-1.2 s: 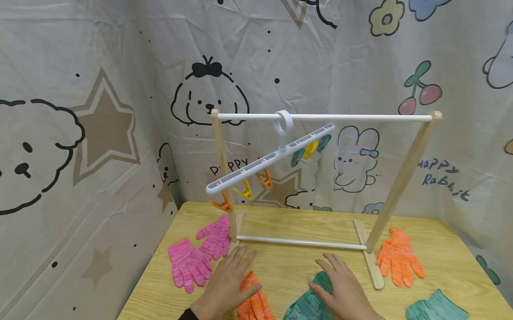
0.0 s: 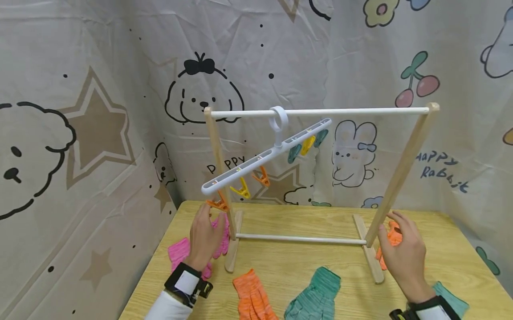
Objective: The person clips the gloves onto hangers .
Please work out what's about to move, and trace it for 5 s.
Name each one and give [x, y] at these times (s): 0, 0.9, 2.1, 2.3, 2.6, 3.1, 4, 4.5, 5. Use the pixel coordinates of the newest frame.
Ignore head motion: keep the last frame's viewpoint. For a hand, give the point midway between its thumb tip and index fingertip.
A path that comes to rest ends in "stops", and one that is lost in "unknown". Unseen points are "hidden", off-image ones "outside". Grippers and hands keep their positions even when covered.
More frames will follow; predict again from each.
left hand: [216, 203] [224, 189] [227, 194] stops
right hand: [374, 218] [375, 199] stops

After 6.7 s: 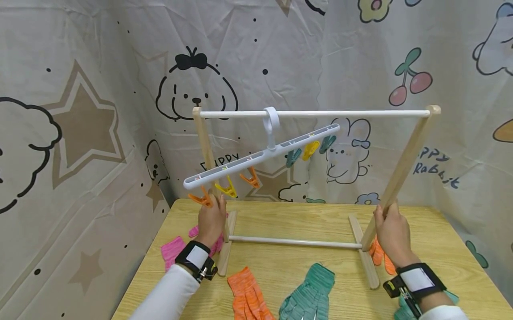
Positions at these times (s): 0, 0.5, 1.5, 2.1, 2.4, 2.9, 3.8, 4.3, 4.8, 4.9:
left hand: [217, 195] [216, 195] [217, 199] [216, 196] [216, 196] [216, 195] [216, 197] [217, 197] [220, 210] [221, 213]
right hand: [370, 205] [370, 206] [372, 208] [372, 208] [372, 208] [372, 208] [372, 209] [372, 209] [370, 214] [370, 216]

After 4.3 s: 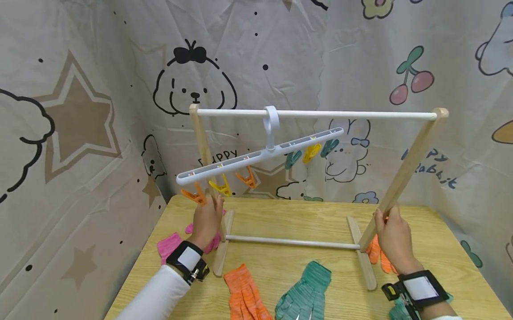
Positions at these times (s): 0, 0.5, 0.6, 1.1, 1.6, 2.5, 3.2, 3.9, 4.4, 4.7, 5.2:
left hand: [215, 194] [218, 208] [218, 210] [218, 216] [216, 222] [219, 238] [221, 249] [224, 260] [232, 269] [232, 275] [230, 277]
right hand: [370, 208] [368, 213] [368, 215] [365, 224] [366, 230] [347, 246] [324, 259] [304, 262] [295, 263] stops

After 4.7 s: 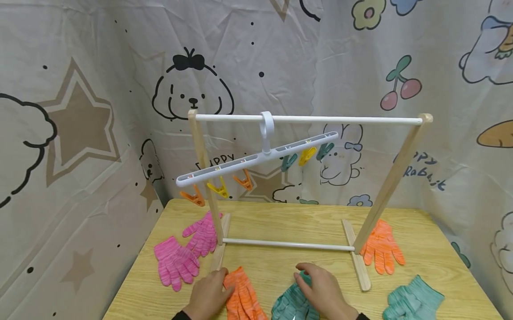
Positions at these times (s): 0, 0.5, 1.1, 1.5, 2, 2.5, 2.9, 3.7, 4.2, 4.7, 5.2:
orange knit glove: [242, 297] [241, 295] [243, 293] [243, 289] [243, 284] [238, 279] [232, 272] [219, 257] [208, 250] [200, 243] [193, 239]
left hand: [228, 277] [227, 279] [229, 273] [232, 268] [233, 260] [226, 254] [220, 250] [207, 241] [196, 235] [186, 229] [183, 224]
right hand: [288, 266] [288, 264] [289, 264] [288, 263] [286, 262] [283, 261] [279, 258] [248, 239] [224, 225] [205, 214] [196, 198]

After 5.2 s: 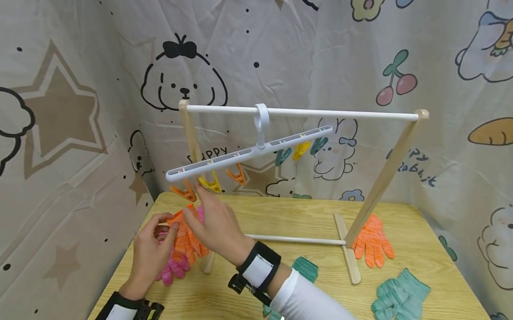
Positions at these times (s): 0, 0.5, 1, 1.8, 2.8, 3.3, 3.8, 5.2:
white hanger with colorful clips: [258, 150] [258, 150] [257, 150] [264, 150] [270, 147] stops
orange knit glove: [184, 236] [184, 238] [190, 239] [197, 242] [207, 241] [212, 242] [211, 235] [208, 232]
left hand: [174, 220] [173, 218] [179, 220] [185, 222] [194, 225] [199, 227] [197, 220] [194, 213]
right hand: [188, 194] [182, 185] [181, 199] [187, 203] [198, 197] [194, 192] [194, 194] [192, 197]

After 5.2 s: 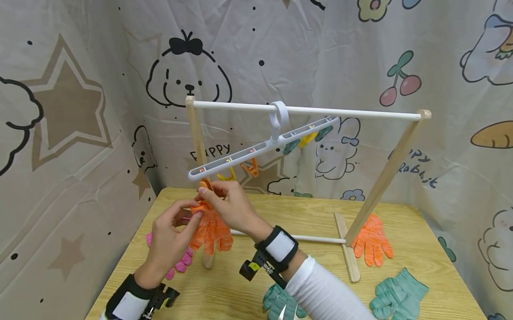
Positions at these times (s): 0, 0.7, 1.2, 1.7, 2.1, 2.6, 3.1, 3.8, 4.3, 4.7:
orange knit glove: [211, 228] [211, 229] [209, 230] [208, 230] [206, 229] [207, 227] [212, 226] [215, 224] [219, 224] [222, 225]
left hand: [198, 208] [197, 209] [197, 209] [197, 209] [195, 209] [195, 210] [196, 216] [197, 218] [197, 222] [198, 225]
right hand: [196, 193] [194, 196] [197, 199] [199, 205] [200, 213] [206, 222] [211, 229] [214, 231] [217, 233] [221, 237]

